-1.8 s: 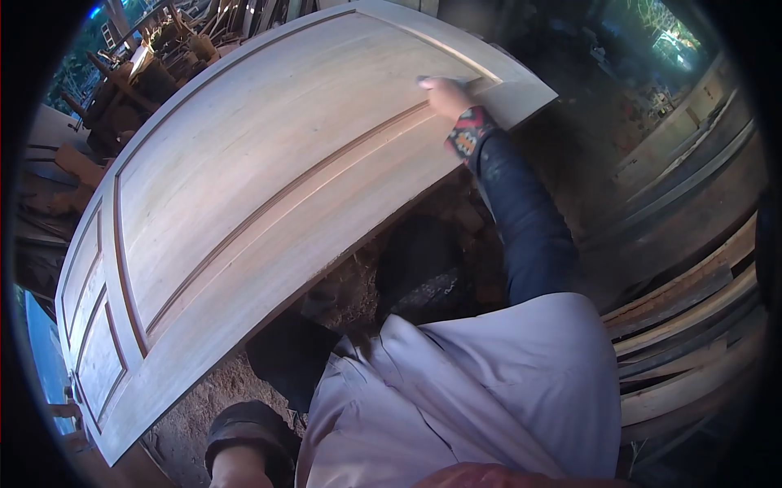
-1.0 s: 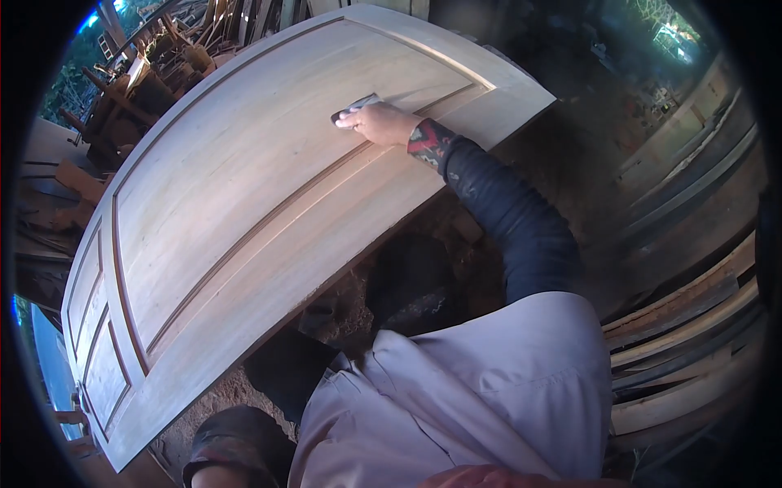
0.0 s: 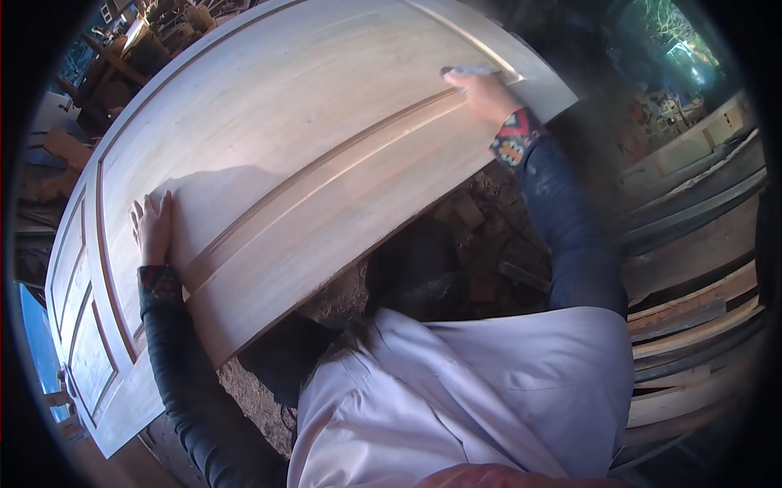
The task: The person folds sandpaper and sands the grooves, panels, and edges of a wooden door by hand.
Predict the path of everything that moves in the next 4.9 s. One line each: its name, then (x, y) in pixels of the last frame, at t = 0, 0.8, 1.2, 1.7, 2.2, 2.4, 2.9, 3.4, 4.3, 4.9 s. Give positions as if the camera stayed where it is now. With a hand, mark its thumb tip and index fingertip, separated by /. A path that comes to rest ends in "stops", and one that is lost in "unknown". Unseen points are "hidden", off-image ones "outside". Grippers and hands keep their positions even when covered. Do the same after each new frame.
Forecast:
dark folded sandpaper: (467, 72) (459, 69) (475, 62) (430, 79) (359, 78) (425, 30) (370, 12) (298, 16) (300, 36) (241, 87)
right hand: (465, 79)/(460, 79) (464, 72)/(458, 69) (470, 72)/(464, 70) (428, 92)/(419, 89) (374, 83)/(359, 75) (407, 39)/(402, 38) (358, 21)/(351, 24) (302, 24)/(298, 30) (301, 52)/(301, 52) (253, 85)/(247, 86)

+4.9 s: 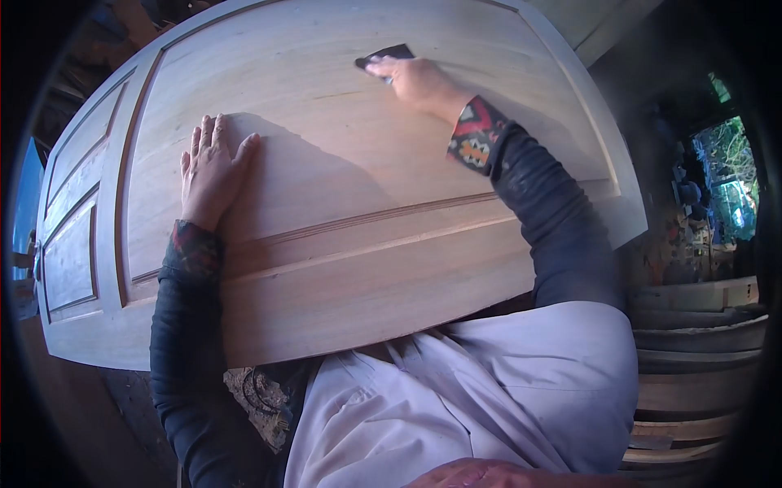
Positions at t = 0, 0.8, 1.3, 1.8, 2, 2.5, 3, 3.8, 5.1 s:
dark folded sandpaper: (385, 59) (395, 63) (414, 51) (360, 69) (511, 47) (229, 81) (268, 61) (331, 38) (428, 56)
right hand: (400, 66)/(390, 61) (406, 72)/(395, 64) (433, 61)/(417, 54) (386, 70)/(369, 66) (490, 44)/(487, 44) (245, 94)/(242, 93) (513, 85)/(518, 88) (327, 55)/(323, 51) (431, 66)/(422, 58)

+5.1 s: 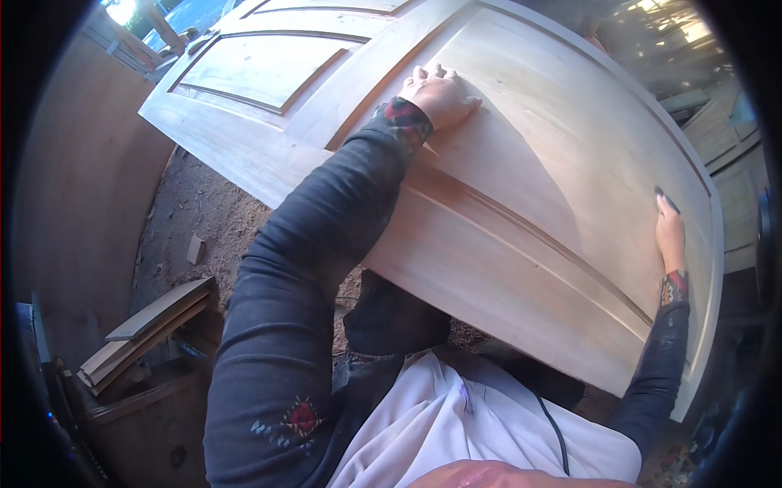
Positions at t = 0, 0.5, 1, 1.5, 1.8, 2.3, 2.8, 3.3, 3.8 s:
dark folded sandpaper: (665, 199) (556, 71) (575, 127) (579, 123) (580, 126) (567, 98) (392, 31) (308, 13) (301, 15)
left hand: (475, 99)/(450, 72) (396, 58)/(357, 39) (337, 78)/(295, 73) (337, 75)/(294, 69) (337, 78)/(293, 70) (336, 74)/(291, 68) (290, 50)/(268, 47) unknown
right hand: (664, 207)/(660, 196) (563, 88)/(547, 73) (569, 142)/(560, 119) (567, 137)/(567, 111) (567, 141)/(567, 116) (553, 103)/(555, 93) (377, 44)/(384, 28) (297, 19)/(307, 13) (289, 21)/(299, 15)

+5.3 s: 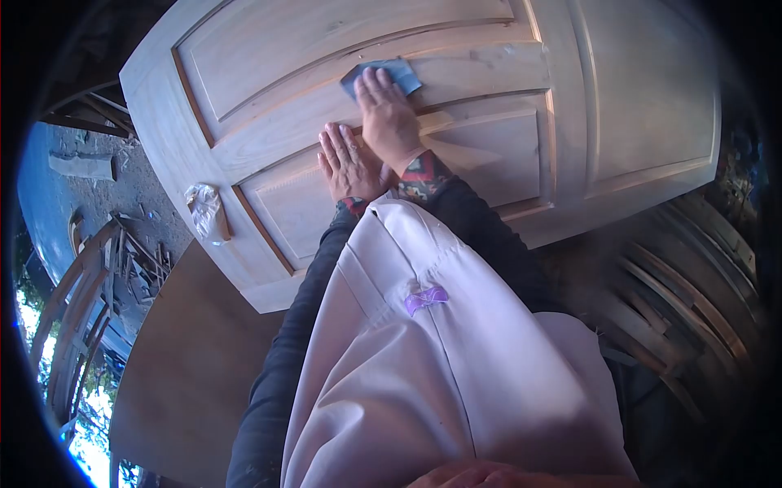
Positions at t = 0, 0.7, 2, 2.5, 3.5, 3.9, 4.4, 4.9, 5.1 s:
dark folded sandpaper: (381, 81) (536, 54) (506, 89) (535, 60) (507, 39) (511, 34) (423, 41) (323, 69) (475, 32)
right hand: (382, 100)/(378, 76) (504, 60)/(507, 43) (489, 111)/(491, 86) (497, 68)/(500, 50) (477, 49)/(476, 44) (482, 45)/(482, 39) (413, 58)/(407, 42) (330, 86)/(319, 67) (450, 44)/(452, 23)

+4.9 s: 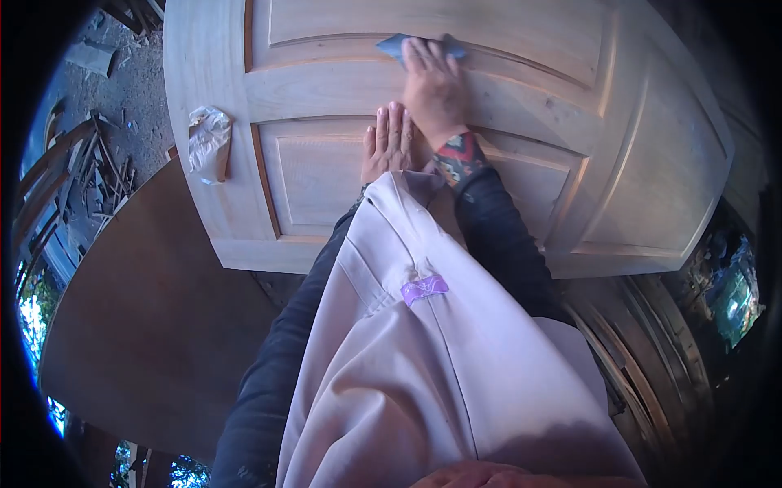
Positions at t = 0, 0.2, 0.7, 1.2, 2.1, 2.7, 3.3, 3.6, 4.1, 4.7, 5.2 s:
dark folded sandpaper: (420, 48) (564, 88) (527, 58) (465, 42) (398, 30) (391, 29) (345, 30) (308, 34) (270, 42) (425, 21) (434, 36)
right hand: (418, 68)/(416, 43) (537, 85)/(548, 69) (523, 68)/(530, 51) (459, 43)/(460, 36) (391, 35)/(394, 29) (366, 33)/(377, 26) (328, 38)/(340, 29) (303, 40)/(314, 31) (272, 46)/(279, 37) (426, 29)/(433, 24) (445, 36)/(447, 31)

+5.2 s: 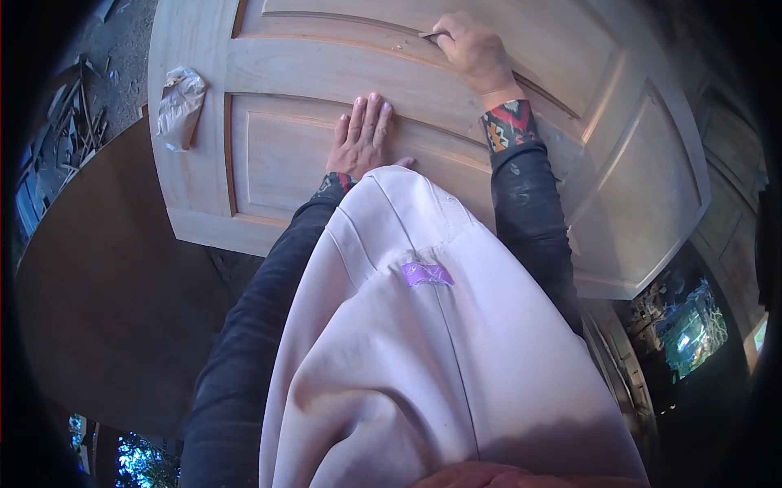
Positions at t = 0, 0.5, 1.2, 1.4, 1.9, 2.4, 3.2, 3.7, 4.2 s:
dark folded sandpaper: (434, 34) (434, 34) (482, 54) (488, 55) (508, 67) (530, 82) (457, 49) (446, 43) (476, 54)
right hand: (445, 37)/(449, 32) (437, 37)/(447, 35) (476, 53)/(484, 52) (484, 56)/(494, 55) (493, 59)/(501, 59) (518, 78)/(526, 77) (454, 50)/(457, 44) (452, 47)/(454, 41) (482, 57)/(487, 51)

